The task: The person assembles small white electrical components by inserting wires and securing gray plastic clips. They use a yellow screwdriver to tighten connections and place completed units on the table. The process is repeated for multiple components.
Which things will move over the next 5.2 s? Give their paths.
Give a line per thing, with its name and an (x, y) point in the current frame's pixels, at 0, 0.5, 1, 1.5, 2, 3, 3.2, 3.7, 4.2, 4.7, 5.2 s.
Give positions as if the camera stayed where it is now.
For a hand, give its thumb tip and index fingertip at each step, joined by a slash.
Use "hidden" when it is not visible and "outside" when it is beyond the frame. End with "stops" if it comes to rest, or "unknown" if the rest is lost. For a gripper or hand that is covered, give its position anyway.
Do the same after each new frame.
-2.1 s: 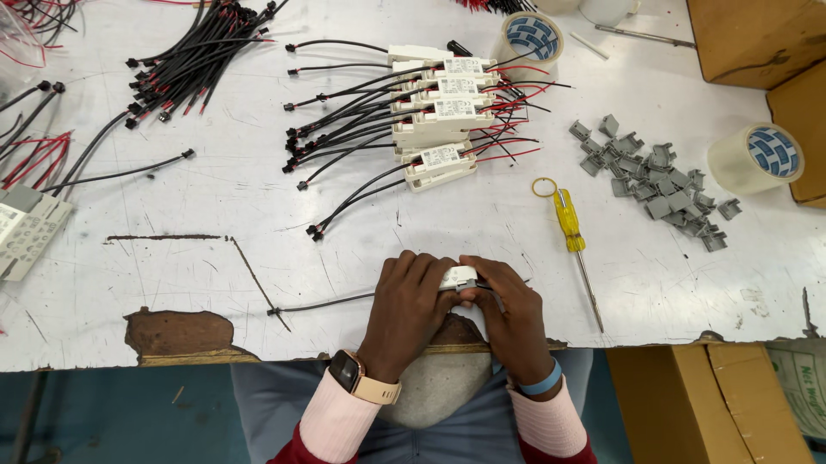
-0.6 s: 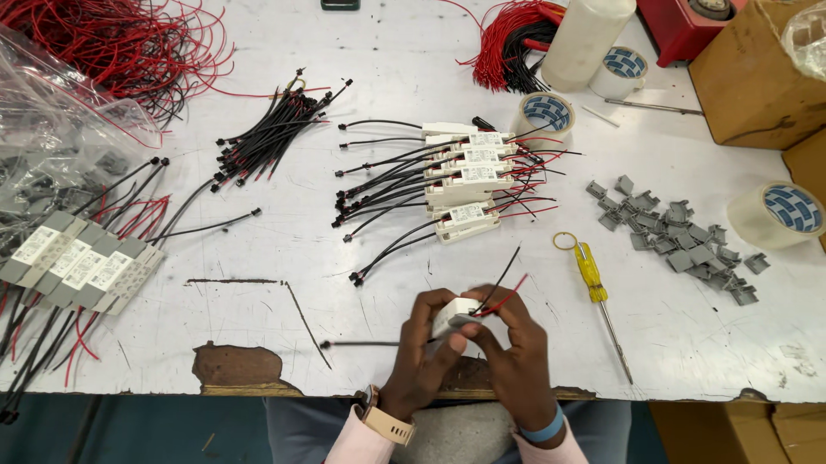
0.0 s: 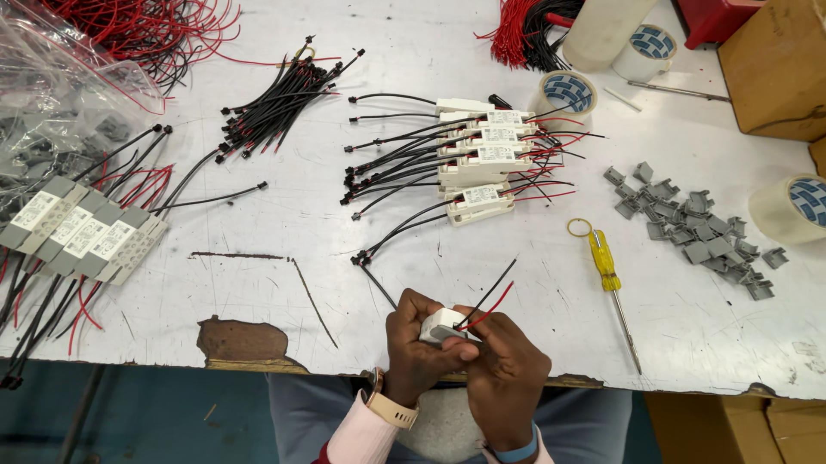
yellow-handled screwdriver: (612, 287) (612, 287) (612, 290) (544, 338) (615, 357) (631, 282) (625, 279) (616, 267) stops
white wired driver module: (443, 326) (446, 316) (487, 310) (489, 309) (489, 313) (506, 323) (561, 413) (512, 335) (464, 299) (472, 298) (472, 296)
gray plastic clip: (448, 335) (456, 320) (514, 297) (514, 301) (516, 304) (525, 346) hidden hidden hidden hidden hidden
gray plastic clip: hidden hidden hidden hidden hidden hidden hidden hidden (658, 262) (589, 268) (495, 295)
left hand: (470, 353)/(440, 316) (474, 337)/(447, 303) (501, 325)/(491, 295) (497, 326)/(489, 297) (496, 328)/(489, 299) (491, 347)/(517, 319) (534, 411)/(561, 410) (496, 369)/(507, 366) (439, 321)/(493, 290) (490, 316)/(487, 282) (483, 318)/(483, 283)
right hand: (471, 343)/(466, 310) (476, 332)/(474, 300) (605, 325)/(623, 311) (572, 387)/(563, 384) (603, 393)/(593, 377) (639, 317)/(646, 315) (632, 308)/(642, 304) (647, 249)/(664, 234) (649, 268)/(659, 253) (589, 277)/(601, 263) (498, 312)/(500, 282)

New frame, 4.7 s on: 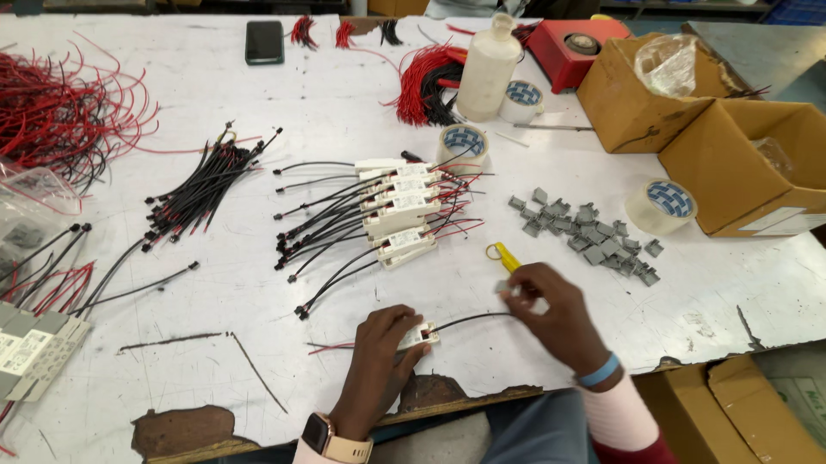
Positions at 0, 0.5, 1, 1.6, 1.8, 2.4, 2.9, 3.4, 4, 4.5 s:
gray plastic clip: (503, 289) (423, 329) (423, 330) (421, 331) (421, 333) (424, 333) (422, 332) hidden hidden (421, 333)
left hand: (428, 352)/(420, 320) (422, 355)/(415, 321) (419, 356)/(417, 320) (424, 361)/(416, 310) (423, 361)/(415, 315) (425, 356)/(417, 325) (420, 357)/(415, 325) (420, 356)/(415, 326) (419, 359)/(411, 329) (419, 353)/(405, 328)
right hand: (505, 297)/(512, 283) (435, 346)/(431, 318) (432, 350)/(427, 320) (431, 357)/(427, 316) (435, 355)/(427, 313) (436, 352)/(424, 323) (437, 353)/(418, 316) (377, 291)/(374, 263) (386, 261)/(377, 245) (426, 335)/(423, 314)

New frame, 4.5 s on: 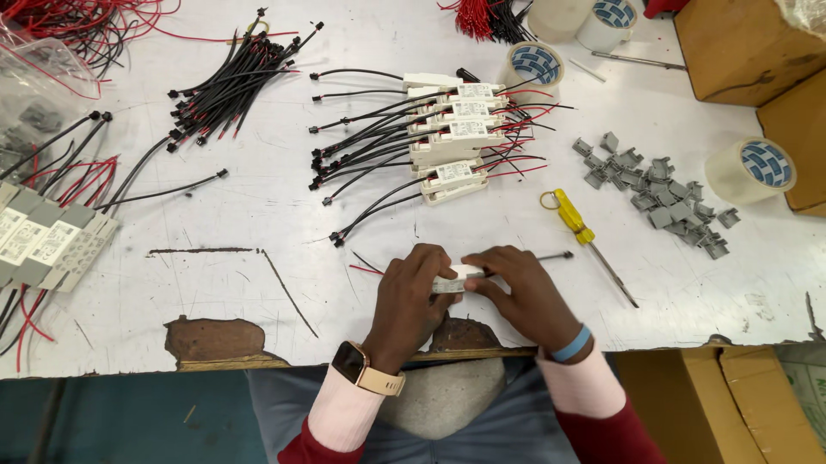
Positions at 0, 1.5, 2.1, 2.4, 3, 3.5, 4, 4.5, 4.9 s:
white wired driver module: (449, 278) outside outside outside outside outside hidden hidden hidden
white wired driver module: (457, 189) (457, 189) (457, 189) (457, 189) (465, 222) (478, 275) (478, 272) (471, 286) (472, 282)
white wired driver module: (453, 171) (453, 171) (453, 171) (453, 173) (462, 207) (469, 243) (472, 248) stops
gray plastic clip: (472, 281) outside outside outside outside outside hidden hidden hidden
left hand: (460, 298)/(449, 270) (26, 217)/outside (174, 189)/(121, 149) (441, 204)/(442, 174) (458, 239)/(459, 214) (460, 262)/(456, 240) (478, 292)/(482, 257) (485, 301)/(479, 271) (486, 297)/(481, 264)
right hand: (471, 281)/(470, 259) (457, 281)/(463, 268) (457, 286)/(463, 275) (467, 279)/(470, 270) (494, 263)/(499, 253) (525, 262)/(521, 247) (622, 243)/(622, 237) (655, 228)/(659, 215) (633, 239)/(644, 221)

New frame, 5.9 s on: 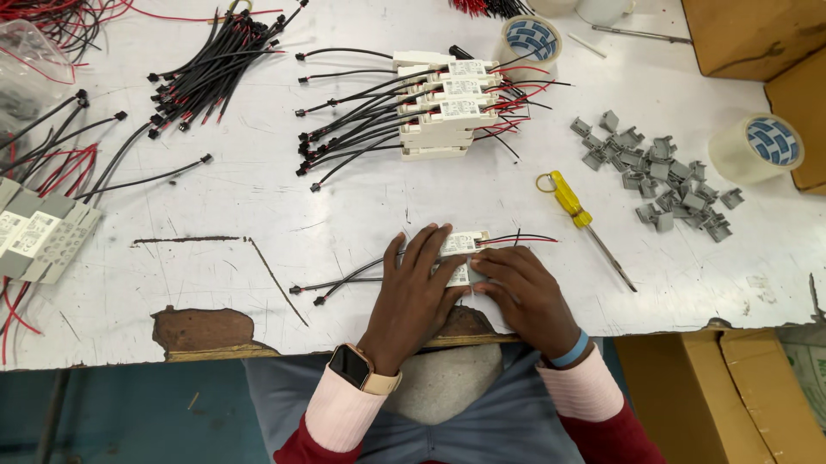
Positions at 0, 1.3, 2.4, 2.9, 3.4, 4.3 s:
white wired driver module: (448, 275) (469, 281) (479, 330) (473, 318) (443, 317) (452, 278)
gray plastic clip: (476, 272) (498, 280) (485, 374) hidden hidden hidden
gray plastic clip: hidden hidden hidden (666, 217) (668, 222) (477, 277)
left hand: (467, 291)/(461, 256) (473, 301)/(471, 266) (460, 350)/(489, 331) (475, 357)/(488, 335) (454, 344)/(459, 317) (473, 302)/(467, 267)
right hand: (479, 287)/(476, 263) (547, 182)/(545, 164) (657, 223)/(672, 212) (662, 226)/(670, 216) (669, 228)/(672, 216) (478, 296)/(481, 261)

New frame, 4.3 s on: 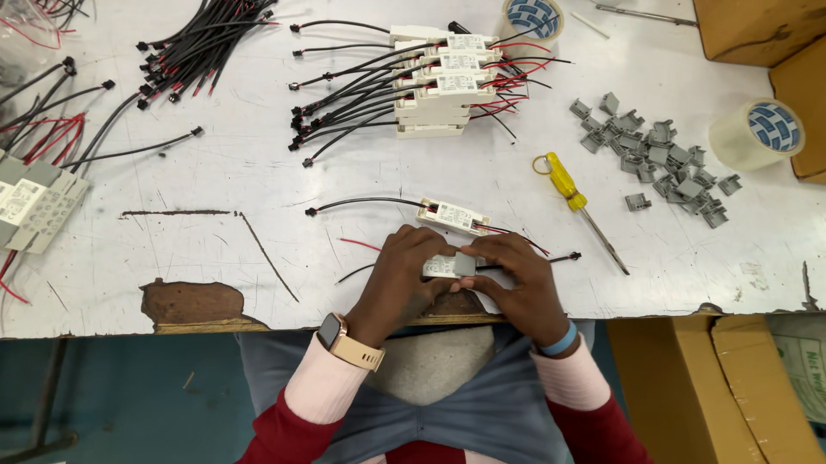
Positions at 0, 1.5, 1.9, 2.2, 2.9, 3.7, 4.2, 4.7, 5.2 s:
white wired driver module: (440, 266) (435, 266) (438, 268) (440, 271) (232, 214) outside outside outside outside
white wired driver module: (453, 217) (453, 217) (453, 217) (453, 217) (459, 259) (471, 255) (468, 249) stops
gray plastic clip: hidden hidden hidden hidden (209, 227) outside outside hidden hidden
gray plastic clip: (465, 264) hidden hidden (471, 273) (263, 200) (52, 247) (3, 202) outside hidden
left hand: (460, 289)/(455, 254) (456, 291)/(447, 257) (449, 289)/(450, 257) (458, 292)/(450, 256) (264, 225)/(232, 199) (65, 275)/(4, 258) (31, 240)/outside outside outside
right hand: (465, 283)/(468, 248) (420, 204)/(411, 179) (423, 212)/(423, 182) (503, 195)/(504, 182) (508, 262)/(493, 263) (488, 273)/(491, 249) (490, 271)/(489, 245) (491, 269)/(492, 244) (492, 266)/(494, 241)

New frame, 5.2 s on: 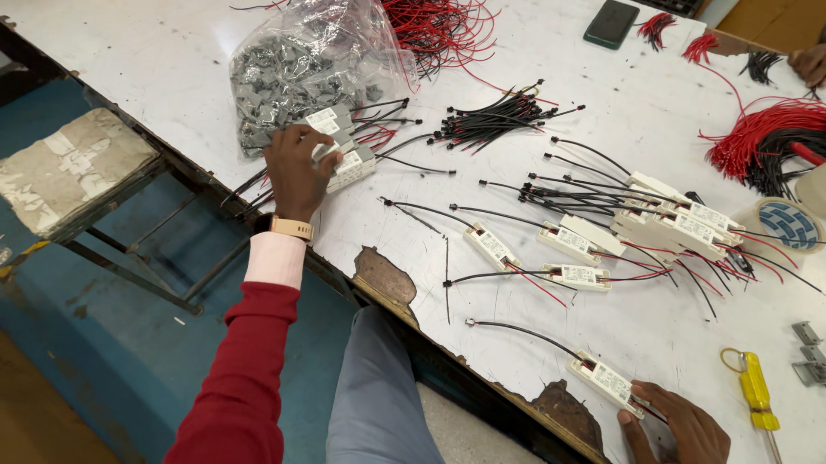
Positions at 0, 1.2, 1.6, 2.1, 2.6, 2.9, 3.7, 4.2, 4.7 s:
white wired driver module: (323, 153) (353, 145) (353, 145) hidden hidden hidden hidden hidden hidden
white wired driver module: (609, 383) (610, 391) (611, 392) (610, 377) (623, 383) (588, 354) (608, 377) (628, 379) (623, 382)
white wired driver module: (490, 246) (488, 240) (604, 329) (601, 318) (641, 343) (612, 322) (633, 325) stops
white wired driver module: (578, 276) (578, 276) (578, 276) (608, 348) (630, 364) (598, 337) (623, 352) (641, 348) (641, 348)
gray plastic clip: hidden hidden hidden hidden hidden hidden (753, 437) (676, 408) (648, 403)
left hand: (341, 155)/(329, 141) (481, 244)/(492, 226) (606, 345)/(615, 318) (589, 326)/(607, 314) (597, 391)/(631, 348) (566, 363)/(594, 346) (595, 388)/(615, 371) (614, 394)/(637, 374) (613, 403)/(633, 374)
right hand: (625, 410)/(640, 387) (626, 422)/(636, 391) (629, 422)/(635, 388) (624, 407)/(634, 381) (756, 431)/(778, 422) (823, 461)/outside (778, 456)/(766, 435) (657, 420)/(690, 386) (636, 417)/(653, 386)

